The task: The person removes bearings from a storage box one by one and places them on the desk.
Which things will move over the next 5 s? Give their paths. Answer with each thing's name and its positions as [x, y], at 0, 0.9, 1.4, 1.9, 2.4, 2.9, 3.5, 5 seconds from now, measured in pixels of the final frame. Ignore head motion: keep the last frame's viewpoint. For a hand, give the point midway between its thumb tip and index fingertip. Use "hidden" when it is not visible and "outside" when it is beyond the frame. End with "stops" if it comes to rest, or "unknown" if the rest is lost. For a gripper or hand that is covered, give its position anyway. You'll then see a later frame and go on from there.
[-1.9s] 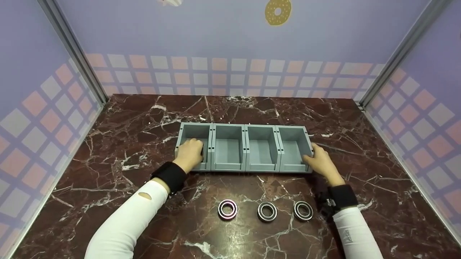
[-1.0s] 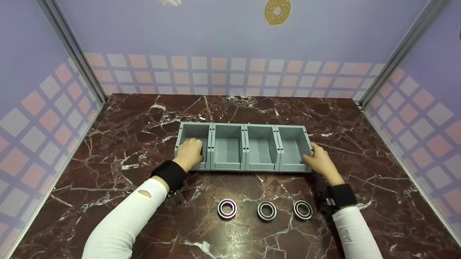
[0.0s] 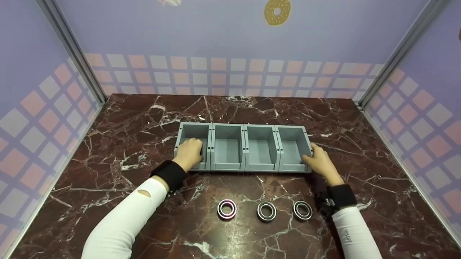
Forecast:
black ring bearing: [197, 152] [197, 148] [197, 144] [194, 144] [193, 145] [193, 148] [193, 155] [193, 177]
left hand: [197, 152] [198, 148] [198, 144] [196, 144] [195, 144] [194, 149] [195, 154] [196, 174]

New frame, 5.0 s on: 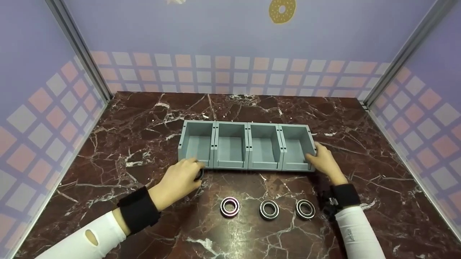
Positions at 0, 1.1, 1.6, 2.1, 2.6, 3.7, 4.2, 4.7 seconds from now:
black ring bearing: [197, 174] [196, 194] [195, 200] [194, 204] [192, 207] stops
left hand: [199, 172] [198, 191] [197, 197] [196, 202] [195, 205] stops

